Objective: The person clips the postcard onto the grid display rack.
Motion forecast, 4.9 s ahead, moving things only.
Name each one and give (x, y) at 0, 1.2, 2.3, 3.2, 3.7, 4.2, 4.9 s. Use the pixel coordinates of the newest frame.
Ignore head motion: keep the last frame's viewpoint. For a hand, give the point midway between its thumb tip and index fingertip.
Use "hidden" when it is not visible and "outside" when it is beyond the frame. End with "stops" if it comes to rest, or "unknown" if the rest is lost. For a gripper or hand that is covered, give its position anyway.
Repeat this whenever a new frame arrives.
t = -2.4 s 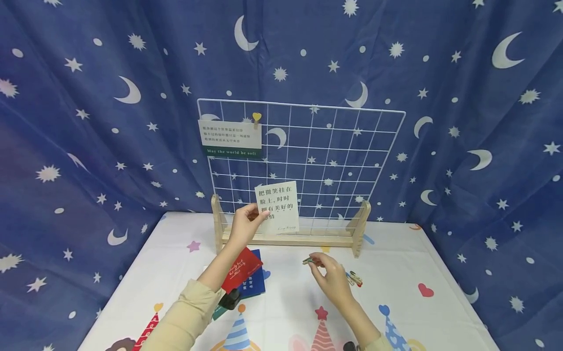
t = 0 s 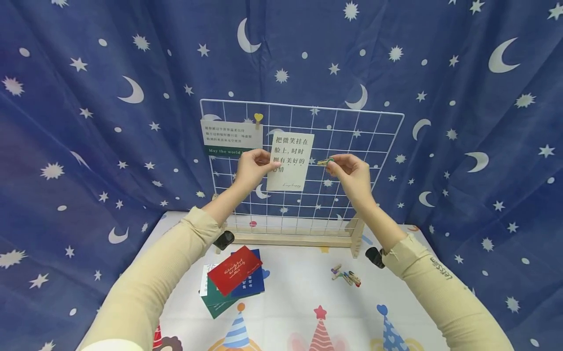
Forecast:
white postcard with Chinese text: (289, 162) (287, 144) (288, 149) (293, 145) stops
wooden clip with teal heart: (325, 162) (320, 119) (311, 118) (320, 118) stops
left hand: (276, 162) (273, 144) (274, 148) (279, 145) (279, 143) (278, 142) (274, 140)
right hand: (328, 163) (326, 116) (315, 114) (325, 113) (322, 112) (319, 114) (324, 112)

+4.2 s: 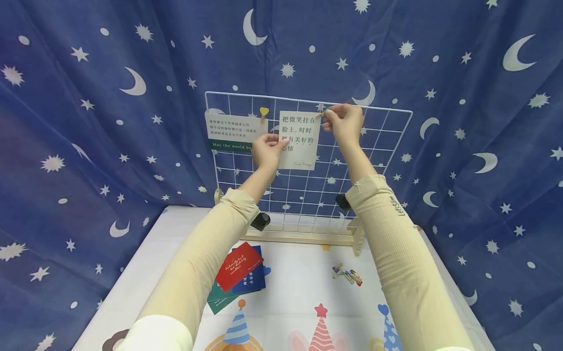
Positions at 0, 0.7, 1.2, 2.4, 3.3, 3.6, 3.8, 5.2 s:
left hand: (283, 138) (279, 137) (279, 140) (277, 155) (273, 184) (268, 191) (268, 200) (220, 249)
right hand: (326, 110) (332, 109) (336, 112) (328, 134) (335, 167) (336, 177) (337, 185) (355, 251)

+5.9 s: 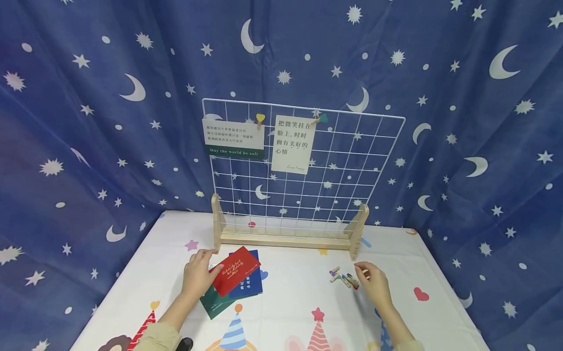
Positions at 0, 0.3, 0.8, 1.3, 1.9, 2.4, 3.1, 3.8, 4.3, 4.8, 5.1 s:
red postcard with gold script: (235, 270) (235, 270) (236, 270) (236, 269) (238, 268) (239, 267) (244, 258) (242, 252) (247, 251) (252, 256) (255, 255)
left hand: (219, 259) (220, 261) (221, 269) (218, 276) (219, 275) (221, 272) (227, 252) (225, 257) (232, 255) (236, 258) (237, 258)

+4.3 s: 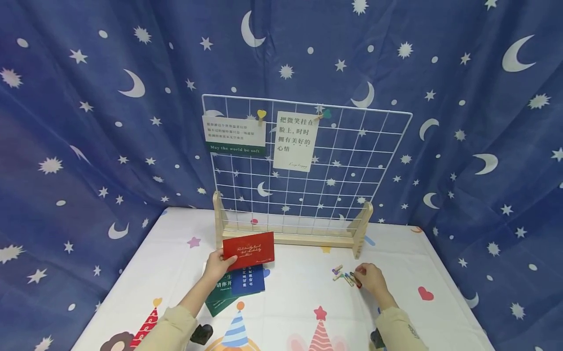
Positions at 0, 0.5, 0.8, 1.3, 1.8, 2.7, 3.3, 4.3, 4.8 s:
red postcard with gold script: (248, 251) (253, 256) (256, 255) (261, 249) (265, 245) (268, 241) (272, 238) (276, 236) (281, 231)
wooden clip with dark green heart: (354, 276) (354, 276) (354, 276) (354, 275) (355, 275) (362, 269) (366, 270) (372, 263) (359, 264)
left hand: (233, 253) (237, 257) (239, 256) (245, 250) (248, 247) (251, 242) (255, 240) (258, 240) (263, 234)
right hand: (355, 273) (355, 274) (355, 276) (356, 277) (357, 276) (364, 270) (368, 270) (367, 262) (355, 265)

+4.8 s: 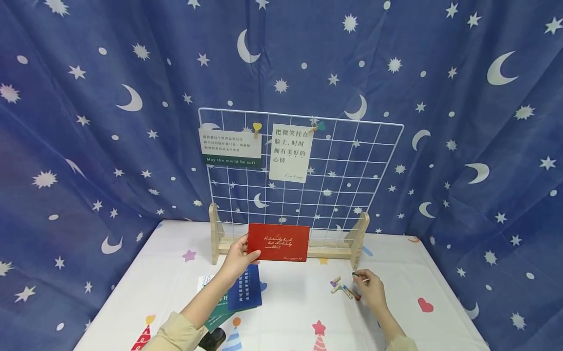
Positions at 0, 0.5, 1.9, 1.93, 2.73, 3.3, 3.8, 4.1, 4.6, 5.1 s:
red postcard with gold script: (278, 242) (283, 238) (320, 212) (320, 212) (332, 196) (337, 184) (346, 171) (349, 166) (352, 162) (352, 159)
wooden clip with dark green heart: (357, 275) (352, 279) (347, 279) (347, 279) (353, 271) (363, 249) (373, 216) (379, 203) (388, 174) (399, 144)
left hand: (259, 245) (263, 240) (297, 214) (298, 214) (309, 200) (314, 188) (323, 175) (324, 170) (328, 166) (327, 165)
right hand: (353, 276) (349, 280) (348, 279) (348, 279) (354, 270) (365, 248) (378, 216) (384, 200) (394, 171) (403, 140)

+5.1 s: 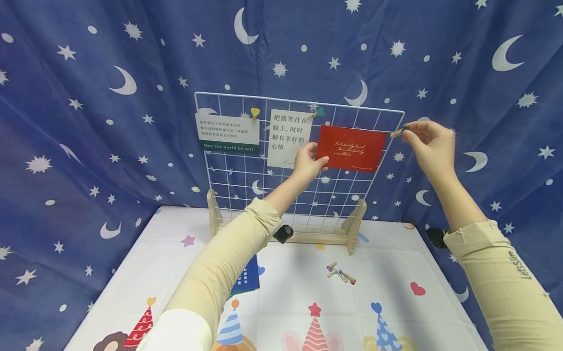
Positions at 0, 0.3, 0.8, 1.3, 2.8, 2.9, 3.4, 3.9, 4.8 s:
wooden clip with dark green heart: (399, 133) (396, 127) (387, 125) (381, 126) stops
left hand: (326, 153) (326, 154) (325, 153) (326, 154) (323, 159) (322, 162) (322, 174) (325, 180) (313, 191)
right hand: (403, 129) (401, 122) (392, 119) (386, 121) (382, 120) (382, 120) (384, 120) (386, 122) (382, 134)

